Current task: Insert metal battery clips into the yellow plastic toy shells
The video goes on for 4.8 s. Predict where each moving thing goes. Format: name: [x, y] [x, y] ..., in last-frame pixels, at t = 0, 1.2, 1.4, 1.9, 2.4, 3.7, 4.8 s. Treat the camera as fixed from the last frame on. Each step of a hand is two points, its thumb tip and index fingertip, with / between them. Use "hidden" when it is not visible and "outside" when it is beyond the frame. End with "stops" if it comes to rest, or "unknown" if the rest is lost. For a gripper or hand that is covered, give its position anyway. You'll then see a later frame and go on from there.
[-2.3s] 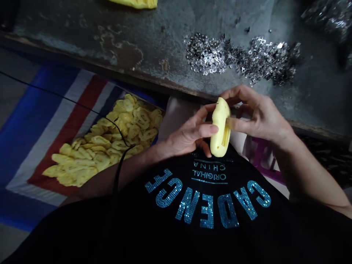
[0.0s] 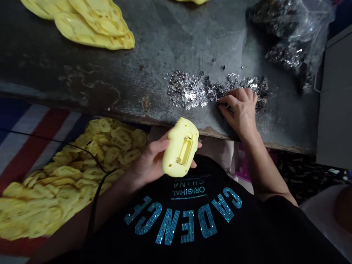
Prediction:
yellow plastic toy shell: [181, 147] [187, 169] [188, 173] [189, 172] [196, 169] [226, 167] hidden
yellow plastic toy shell: [102, 13] [102, 13] [102, 13] [102, 13] [102, 13] [102, 13] [96, 8]
small metal battery clip: hidden [200, 154] [200, 159] [202, 159] [209, 160] hidden hidden
left hand: [171, 139]/[195, 138] [182, 155]/[202, 156] [184, 163]/[204, 158] [184, 162]/[205, 157] [184, 163]/[207, 152] [224, 206]/[230, 164] [115, 157]/[109, 146]
right hand: [219, 105]/[219, 103] [205, 161]/[198, 160] [206, 167]/[195, 164] [215, 163]/[201, 164] [218, 164]/[208, 162] [236, 179]/[240, 140] [119, 45]/[118, 22]

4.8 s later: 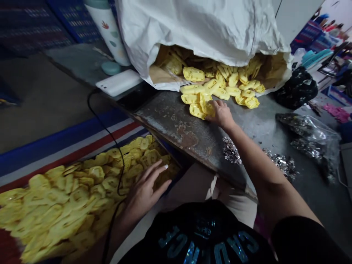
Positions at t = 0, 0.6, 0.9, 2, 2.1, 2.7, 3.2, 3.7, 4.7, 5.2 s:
yellow plastic toy shell: [207, 104] [238, 166] [263, 201] [239, 191] [240, 191] [246, 194] [251, 203] [254, 212] [251, 210] [269, 227]
small metal battery clip: hidden hidden hidden [262, 175] [263, 175] [265, 182] [261, 200] [263, 204] [261, 202] hidden
left hand: [167, 179]/[166, 168] [216, 165]/[212, 148] [239, 187]/[233, 169] [230, 181]/[229, 169] [230, 183]/[230, 171] [235, 189]/[234, 175] [240, 197]/[238, 178] [247, 212]/[240, 182] [242, 205]/[242, 182] [254, 241]/[268, 210]
right hand: [205, 116]/[208, 106] [257, 166]/[250, 165] [271, 201]/[261, 196] [267, 179]/[266, 176] [265, 178]/[265, 176] [266, 186]/[264, 184] [264, 207]/[262, 206] [265, 213]/[261, 211] [266, 214]/[260, 205] [255, 210]/[258, 196]

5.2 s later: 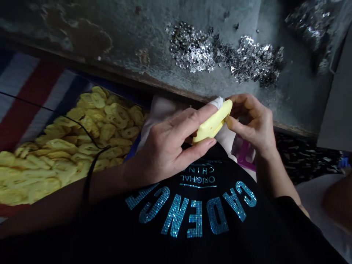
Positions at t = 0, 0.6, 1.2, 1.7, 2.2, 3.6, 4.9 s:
yellow plastic toy shell: [213, 122] [234, 157] [209, 119] [187, 134] [173, 125] [188, 129] [195, 135]
small metal battery clip: hidden hidden hidden hidden hidden [204, 120] [201, 128]
left hand: [214, 148]/[228, 109] [213, 194]/[246, 135] [198, 133]/[208, 96] [190, 116]/[191, 94] [179, 119]/[179, 94] [191, 118]/[182, 116] [200, 127]/[196, 127]
right hand: [221, 121]/[226, 105] [240, 142]/[250, 120] [216, 127]/[221, 117] [198, 129]/[202, 126] [210, 96]/[211, 98] [203, 121]/[208, 126] [202, 128]/[209, 132]

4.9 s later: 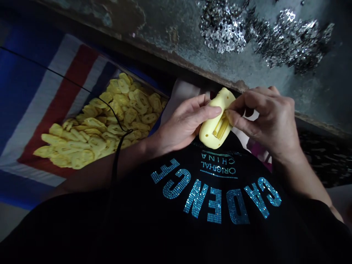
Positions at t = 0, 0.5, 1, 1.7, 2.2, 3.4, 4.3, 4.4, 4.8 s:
yellow plastic toy shell: [218, 118] [220, 119] [237, 120] [235, 103] [228, 90] [212, 88] [218, 100] stops
small metal battery clip: hidden hidden hidden hidden hidden hidden [245, 91] [245, 93] [234, 94]
left hand: [226, 109]/[220, 109] [230, 111]/[215, 113] [236, 136]/[230, 124] [222, 125]/[233, 104] [219, 110]/[222, 97] [198, 70]/[225, 87] [207, 82]/[236, 94] [206, 83]/[236, 93] [210, 84]/[239, 95]
right hand: [225, 112]/[233, 117] [225, 119]/[230, 94] [240, 122]/[256, 99] [237, 107]/[253, 70] [231, 92]/[240, 55] [248, 74]/[242, 74] [244, 97]/[241, 94] [243, 97]/[242, 95] [239, 101]/[235, 98]

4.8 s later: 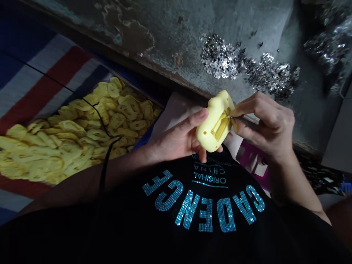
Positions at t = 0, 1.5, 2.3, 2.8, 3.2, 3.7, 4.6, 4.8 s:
yellow plastic toy shell: [216, 121] [220, 123] [227, 126] [229, 127] [229, 128] [228, 128] stops
small metal battery clip: [228, 116] [230, 119] [236, 122] [239, 124] [241, 126] [237, 124] [236, 122] hidden
left hand: [210, 108]/[232, 116] [209, 109]/[231, 124] [223, 132]/[227, 119] [223, 133]/[229, 122] [218, 131]/[230, 128] [221, 130]/[229, 125] [215, 123]/[233, 127] [218, 126]/[233, 127]
right hand: [232, 122]/[229, 119] [232, 134]/[228, 123] [231, 127]/[237, 128] [242, 126]/[245, 131] [245, 128]/[247, 133] [242, 125]/[242, 128] [239, 136]/[236, 126] [246, 137]/[240, 130]

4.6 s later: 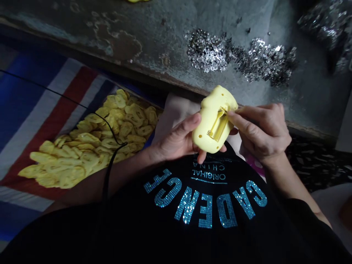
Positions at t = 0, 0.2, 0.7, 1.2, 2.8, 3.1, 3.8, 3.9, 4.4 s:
yellow plastic toy shell: [215, 120] [216, 121] [228, 122] [245, 132] [117, 79] [126, 76] [203, 108] [204, 112] [185, 106]
left hand: [200, 114]/[225, 118] [202, 116]/[226, 118] [231, 144]/[226, 111] [239, 160]/[244, 124] [135, 108]/[84, 63] [122, 103]/[111, 71] [190, 93]/[213, 100] [194, 98]/[215, 105] [170, 96]/[197, 102]
right hand: [232, 126]/[225, 115] [237, 125]/[228, 119] [231, 127]/[232, 95] [248, 146]/[266, 107] unknown

